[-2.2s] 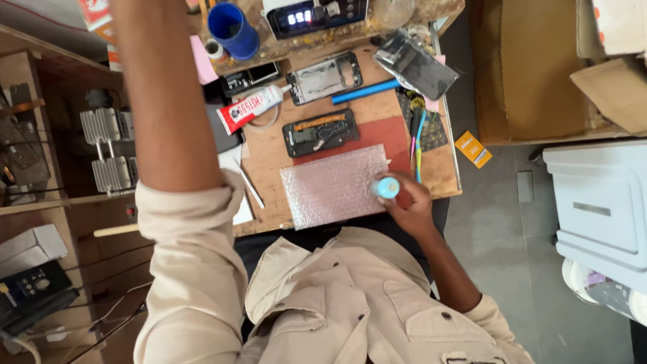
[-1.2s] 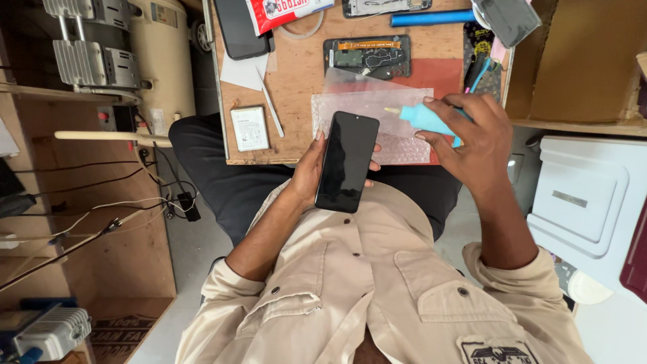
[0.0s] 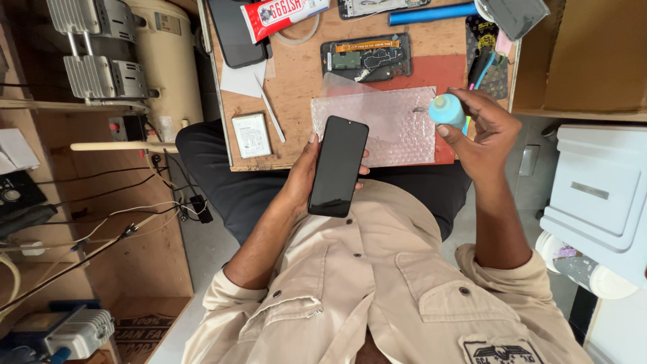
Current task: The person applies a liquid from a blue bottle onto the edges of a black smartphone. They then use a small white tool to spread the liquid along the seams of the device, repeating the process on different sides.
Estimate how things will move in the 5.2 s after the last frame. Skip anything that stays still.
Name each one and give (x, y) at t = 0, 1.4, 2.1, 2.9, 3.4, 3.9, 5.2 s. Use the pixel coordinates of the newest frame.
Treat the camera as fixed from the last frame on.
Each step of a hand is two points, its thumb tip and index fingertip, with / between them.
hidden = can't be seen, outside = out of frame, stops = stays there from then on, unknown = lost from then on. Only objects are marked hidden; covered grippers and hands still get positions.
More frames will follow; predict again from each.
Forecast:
light blue squeeze bottle: (448, 111) (421, 113) (463, 98) (433, 120) (430, 121) (445, 118) (392, 112)
black smartphone: (338, 166) (350, 170) (349, 167) (339, 158) (339, 158) (338, 158) (343, 165)
thin clear plastic sheet: (364, 99) (378, 104) (374, 98) (358, 91) (359, 92) (357, 92) (364, 99)
left hand: (311, 133)/(356, 137) (324, 132)/(370, 139) (319, 131)/(368, 136) (310, 130)/(355, 129) (310, 130)/(354, 133) (305, 128)/(355, 129) (319, 132)/(360, 134)
right hand: (439, 125)/(455, 91) (415, 129)/(417, 99) (453, 111)/(473, 83) (426, 135)/(427, 109) (426, 137)/(424, 110) (434, 130)/(445, 105) (391, 124)/(385, 100)

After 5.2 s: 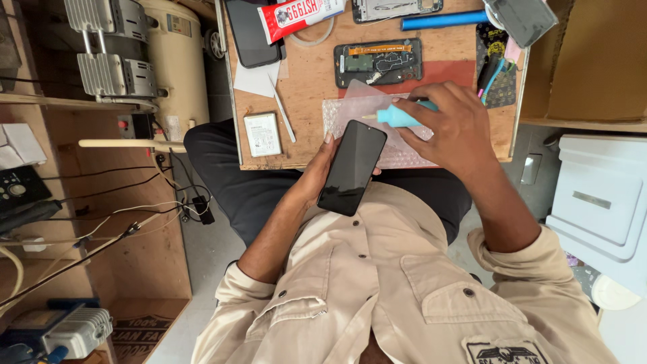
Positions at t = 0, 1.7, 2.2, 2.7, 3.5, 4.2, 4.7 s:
black smartphone: (352, 168) (343, 148) (342, 146) (343, 137) (388, 105) (389, 122) (389, 127)
thin clear plastic sheet: (374, 103) (357, 87) (356, 85) (351, 74) (408, 64) (400, 102) (400, 120)
left hand: (329, 134)/(369, 137) (316, 125)/(355, 116) (319, 126)/(351, 115) (322, 120)/(349, 104) (383, 107)/(380, 76) (366, 110)/(364, 110) (365, 121)/(350, 133)

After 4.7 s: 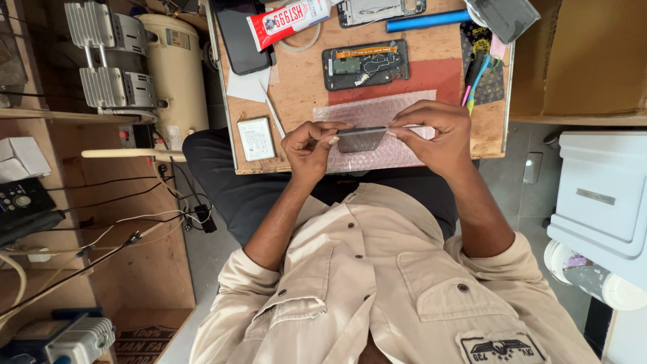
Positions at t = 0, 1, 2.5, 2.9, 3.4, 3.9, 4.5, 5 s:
left hand: (337, 134)/(324, 145) (337, 136)/(325, 145) (330, 137)/(330, 140) (341, 134)/(332, 136) (340, 133)/(331, 142) (333, 133)/(326, 144) (328, 145)/(329, 150) (337, 142)/(337, 136)
right hand: (393, 130)/(396, 124) (394, 137)/(395, 130) (395, 139)/(401, 137) (390, 140)/(395, 136) (389, 137)/(392, 131) (392, 134)/(392, 127) stops

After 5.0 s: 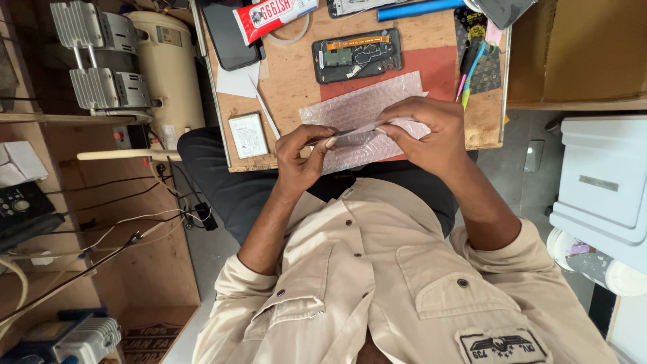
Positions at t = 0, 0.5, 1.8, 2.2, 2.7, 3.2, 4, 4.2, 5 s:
black smartphone: (353, 136) (362, 125) (354, 193) (354, 194) (352, 193) (349, 191) (352, 125) (362, 106) (359, 110)
thin clear plastic sheet: (364, 130) (366, 97) (373, 152) (379, 155) (382, 149) (379, 146) (379, 103) (374, 101) (369, 112)
left hand: (331, 136)/(331, 129) (348, 135)/(362, 95) (341, 182)/(374, 160) (337, 182)/(370, 160) (330, 176)/(368, 161) (335, 176)/(367, 159) (355, 135)/(352, 100) (356, 110)/(346, 89) (318, 106)/(320, 109)
right hand: (383, 125)/(385, 117) (386, 102)/(392, 99) (395, 160)/(393, 152) (399, 165)/(398, 158) (392, 165)/(395, 160) (385, 157)/(389, 157) (388, 113)/(388, 103) (392, 98)/(396, 91) (393, 106)/(390, 96)

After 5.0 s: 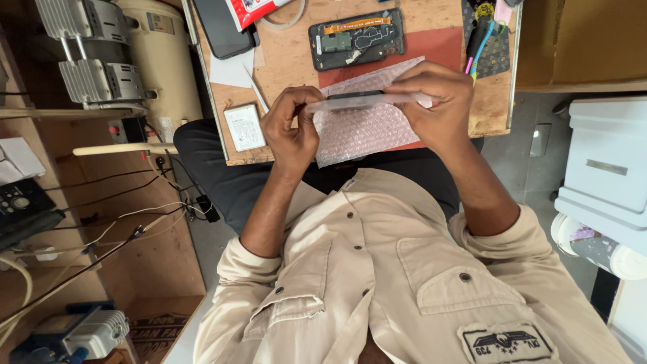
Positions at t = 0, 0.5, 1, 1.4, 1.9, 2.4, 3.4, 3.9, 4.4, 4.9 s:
left hand: (312, 96)/(314, 98) (321, 95)/(318, 95) (317, 92)/(313, 96) (315, 95)/(314, 98) (313, 102)/(317, 101) (315, 99)/(325, 91) (305, 113)/(318, 99) (314, 111)/(322, 101) (321, 98)/(318, 103) (313, 94)/(318, 95)

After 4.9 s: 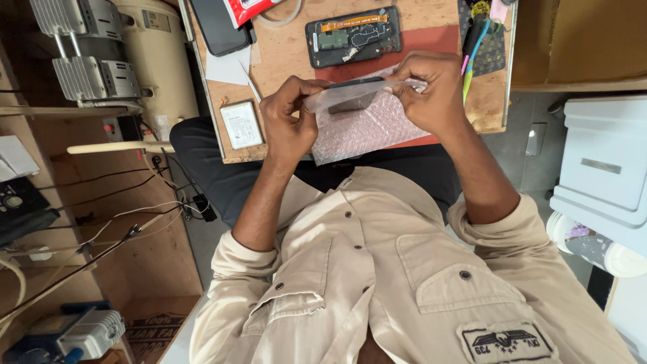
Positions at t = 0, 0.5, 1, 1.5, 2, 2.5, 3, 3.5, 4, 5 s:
right hand: (388, 81)/(398, 82) (390, 84)/(389, 78) (382, 85)/(386, 76) (390, 76)/(388, 69) (386, 82)/(391, 79) (389, 78)/(391, 70) (390, 80)/(392, 75) (387, 84)/(393, 81) (387, 82)/(388, 76) (385, 88)/(397, 85)

